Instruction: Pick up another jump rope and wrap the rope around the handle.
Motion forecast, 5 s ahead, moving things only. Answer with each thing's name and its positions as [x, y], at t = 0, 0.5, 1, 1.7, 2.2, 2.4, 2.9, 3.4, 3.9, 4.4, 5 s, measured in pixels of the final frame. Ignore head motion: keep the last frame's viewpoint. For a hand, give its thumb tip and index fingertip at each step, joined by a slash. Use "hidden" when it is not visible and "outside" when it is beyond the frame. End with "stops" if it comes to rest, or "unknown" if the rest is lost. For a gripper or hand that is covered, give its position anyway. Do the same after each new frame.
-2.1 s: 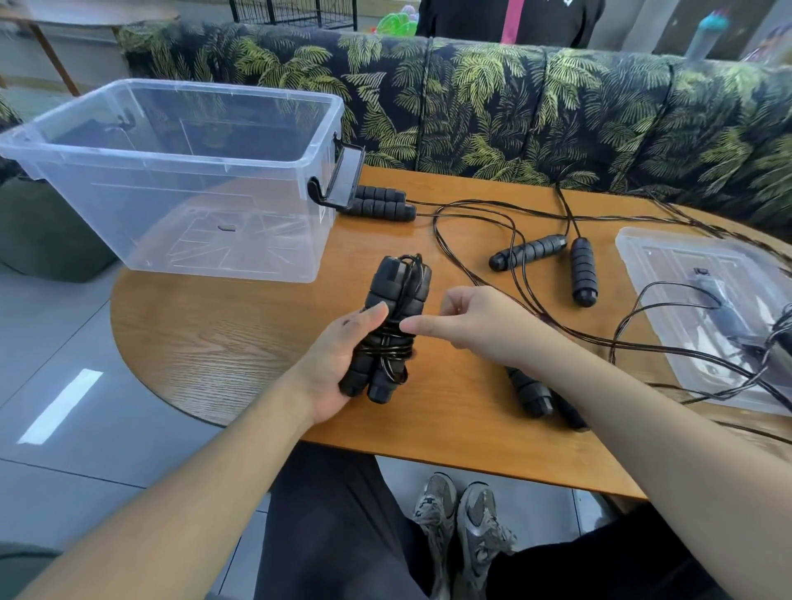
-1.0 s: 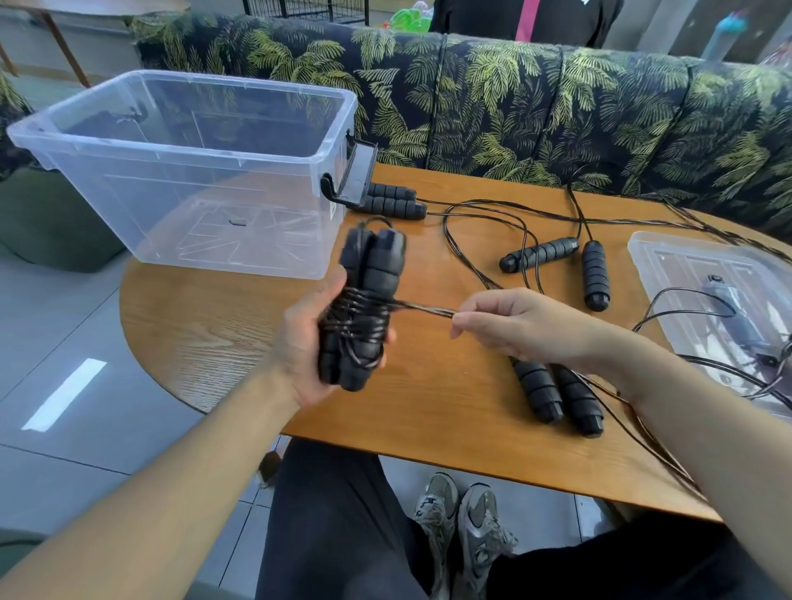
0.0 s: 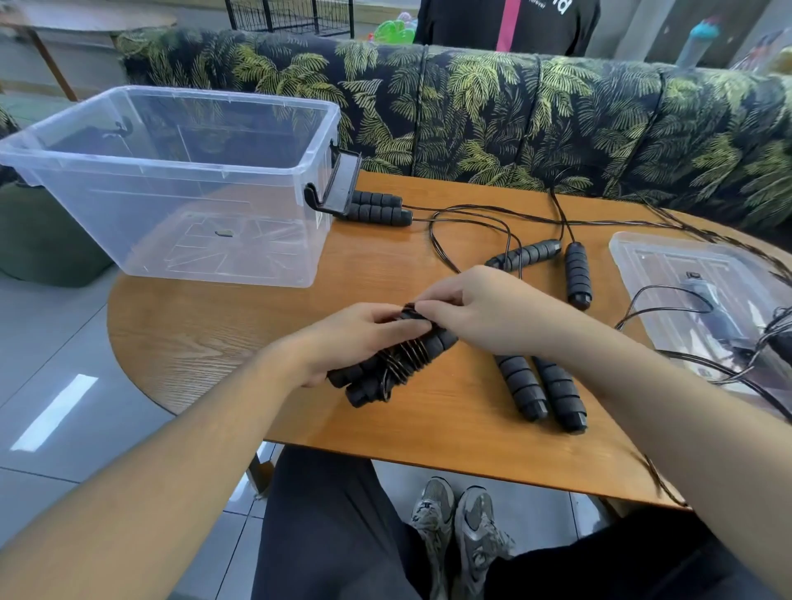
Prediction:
black jump rope with foam handles: [397, 355] [389, 346] [364, 337] [359, 360] [389, 384] [389, 386] [373, 356] [376, 364] [380, 363] [397, 378] [402, 372]
left hand: [430, 320]/[432, 329] [401, 307]/[409, 327] [361, 301]/[399, 323] [367, 320]/[400, 374] [410, 359]/[425, 367] [414, 353]/[425, 348] [383, 314]/[403, 326] [380, 311]/[415, 353] [387, 314]/[418, 360] [414, 341]/[421, 342] [414, 333]/[419, 338]
right hand: [419, 297]/[406, 312] [431, 331]/[412, 331] [440, 338]/[443, 363] [398, 317]/[415, 324] [397, 326]/[395, 327] [388, 318]/[387, 325] [417, 335]/[395, 325] [445, 333]/[449, 339] [443, 327]/[435, 327] [436, 343]/[454, 328] [491, 295]/[478, 281]

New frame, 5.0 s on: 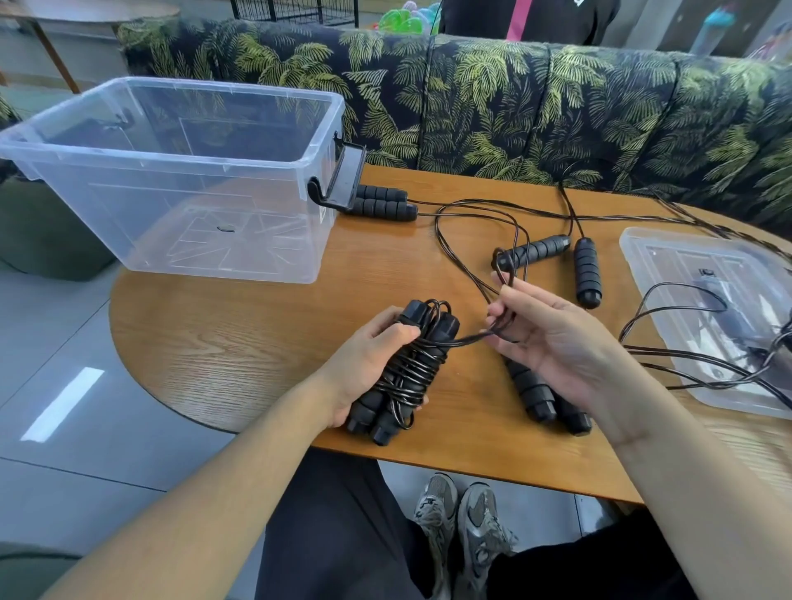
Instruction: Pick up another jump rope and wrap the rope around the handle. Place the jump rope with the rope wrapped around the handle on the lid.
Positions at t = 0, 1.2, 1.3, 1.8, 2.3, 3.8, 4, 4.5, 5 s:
black jump rope with foam handles: [407, 371] [400, 387] [401, 387] [405, 390] [422, 371] [760, 344] outside outside [765, 353]
left hand: [419, 332]/[424, 337] [431, 350]/[428, 354] [435, 350]/[434, 348] [445, 348]/[436, 352] [478, 329]/[449, 338] outside/[778, 300] outside [750, 352]/[761, 352] [684, 282]/[690, 284]
right hand: [500, 293]/[486, 279] [460, 359]/[458, 350] [463, 357]/[461, 349] [456, 344]/[453, 336] [481, 331]/[473, 328] outside outside outside outside

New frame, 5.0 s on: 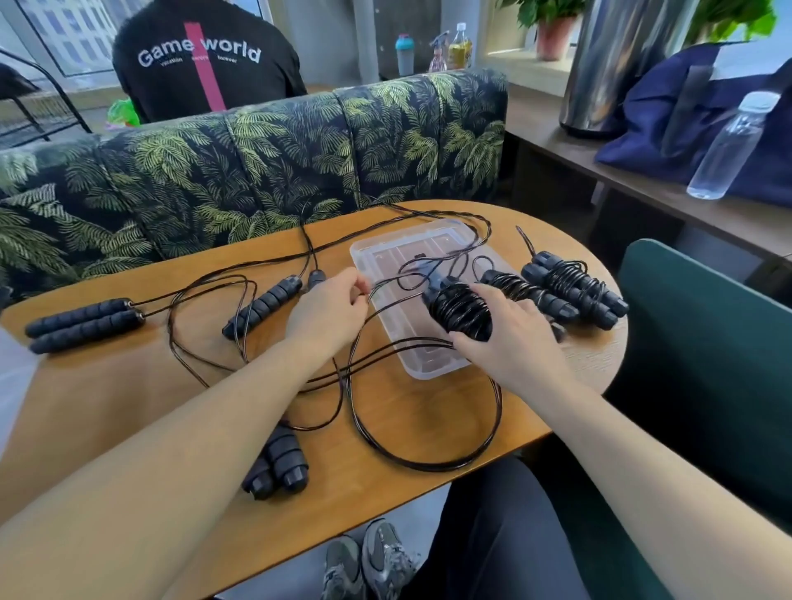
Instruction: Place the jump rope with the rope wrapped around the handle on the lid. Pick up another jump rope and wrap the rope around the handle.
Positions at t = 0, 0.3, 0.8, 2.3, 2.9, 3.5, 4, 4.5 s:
black jump rope with foam handles: [462, 309] [467, 310] [479, 319] stops
black jump rope with foam handles: [272, 456] [272, 456] [268, 443] [73, 526] [18, 482] [23, 460] [28, 460] [12, 489]
left hand: [359, 290]/[368, 288] [371, 306]/[370, 300] [290, 388]/[262, 365] [122, 527]/[102, 390] [65, 459]/[28, 409] [48, 438]/[72, 438] [89, 438]/[100, 444] [42, 489]/[78, 449]
right hand: [453, 329]/[474, 278] [440, 325]/[449, 290] [366, 370]/[331, 357] [144, 432]/[173, 419] [92, 344]/[102, 367] [87, 367]/[104, 377] [60, 495]/[60, 484] [116, 498]/[137, 485]

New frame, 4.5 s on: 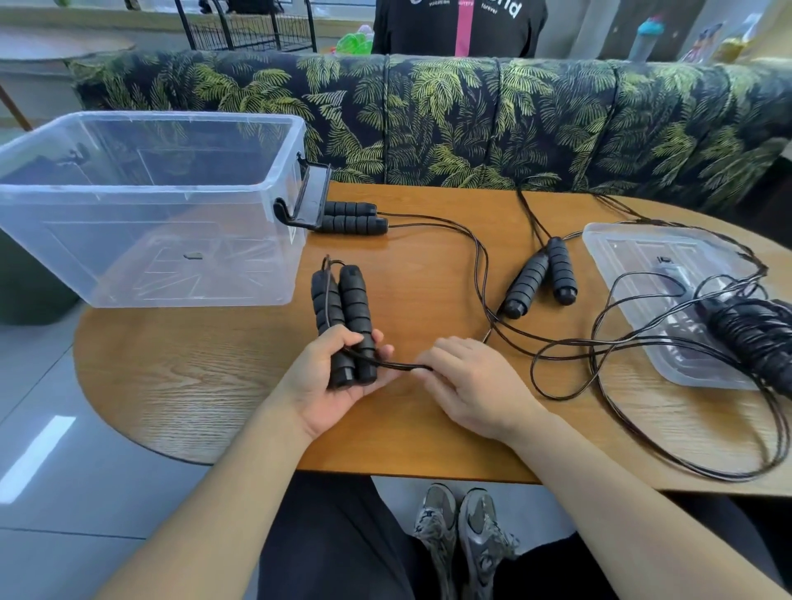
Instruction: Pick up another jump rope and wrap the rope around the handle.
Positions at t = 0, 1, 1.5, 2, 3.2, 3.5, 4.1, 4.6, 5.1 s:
black jump rope with foam handles: [344, 325] [369, 350] [381, 337] [411, 295] [393, 287] [422, 282] [356, 309] [334, 295] [337, 303]
left hand: [370, 335]/[380, 315] [377, 380]/[411, 362] [387, 327]/[420, 325] [422, 276]/[441, 278] [404, 328]/[409, 275] [427, 321]/[440, 265] [361, 344]/[364, 287] [345, 335]/[348, 273] [344, 342]/[339, 288]
right hand: [415, 366]/[415, 363] [446, 380]/[434, 349] [430, 359]/[434, 334] [454, 355]/[435, 330] [436, 303]/[440, 301] [440, 321]/[438, 304] [457, 302]/[447, 300] [452, 323]/[443, 314] [369, 372]/[347, 363]

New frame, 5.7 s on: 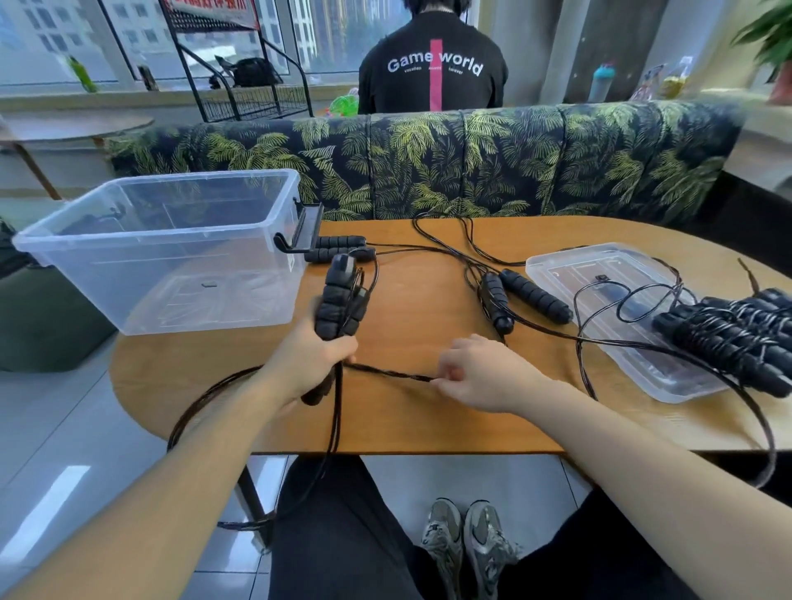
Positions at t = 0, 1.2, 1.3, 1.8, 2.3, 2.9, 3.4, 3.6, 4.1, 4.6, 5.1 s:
black jump rope with foam handles: [337, 319] [438, 371] [419, 352] [369, 304] [386, 293] [444, 307] [458, 335] [445, 336] [412, 303] [409, 314] [410, 312]
left hand: [357, 347]/[354, 310] [461, 360]/[470, 369] [435, 333]/[437, 341] [353, 290]/[385, 299] [400, 315]/[407, 309] [432, 337]/[446, 331] [433, 363]/[441, 324] [426, 360]/[427, 321] [414, 330]/[403, 314] [411, 342]/[400, 327] [402, 320]/[400, 319]
right hand: [429, 379]/[436, 377] [505, 289]/[494, 293] [493, 286]/[474, 296] [404, 344]/[386, 337] [439, 327]/[450, 343] [468, 322]/[474, 320] [445, 306]/[450, 308] [425, 308]/[435, 308] [410, 301]/[393, 298] [422, 333]/[415, 334] [423, 354]/[430, 362]

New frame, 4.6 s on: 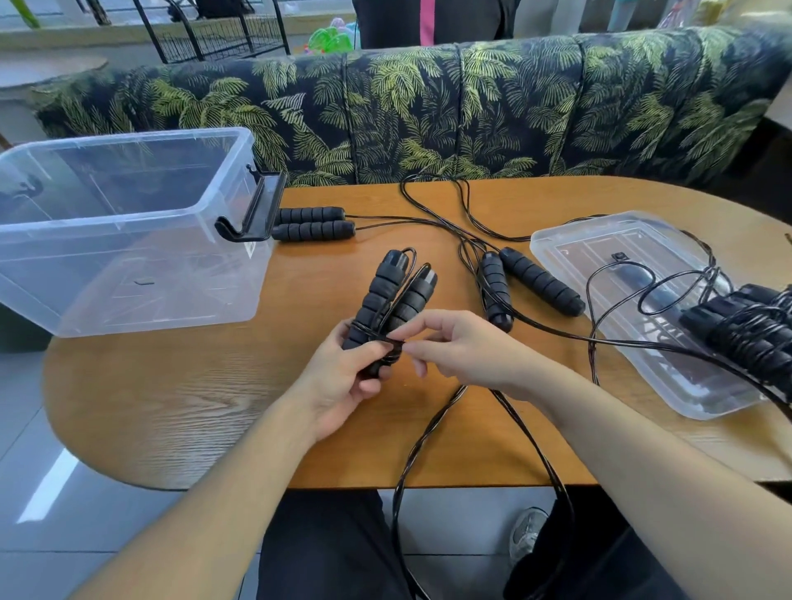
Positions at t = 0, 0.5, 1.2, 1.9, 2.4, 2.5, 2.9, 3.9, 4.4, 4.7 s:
black jump rope with foam handles: [389, 315] [388, 315] [381, 317] [427, 363] [443, 386] [437, 388] [388, 332] [372, 333] [413, 372] [435, 398]
left hand: [392, 348]/[380, 328] [375, 333]/[378, 320] [349, 319]/[384, 322] [388, 358]/[416, 358] [422, 394]/[427, 356] [427, 391]/[436, 363] [387, 342]/[391, 326] [351, 328]/[390, 335] [393, 368]/[401, 365] [419, 393]/[414, 385]
right hand: [403, 343]/[394, 344] [405, 366]/[413, 376] [408, 356]/[449, 372] [439, 344]/[448, 350] [410, 347]/[432, 345] [397, 332]/[420, 346] [384, 329]/[367, 328] [440, 339]/[492, 352] [457, 302]/[460, 322] [436, 310]/[438, 339]

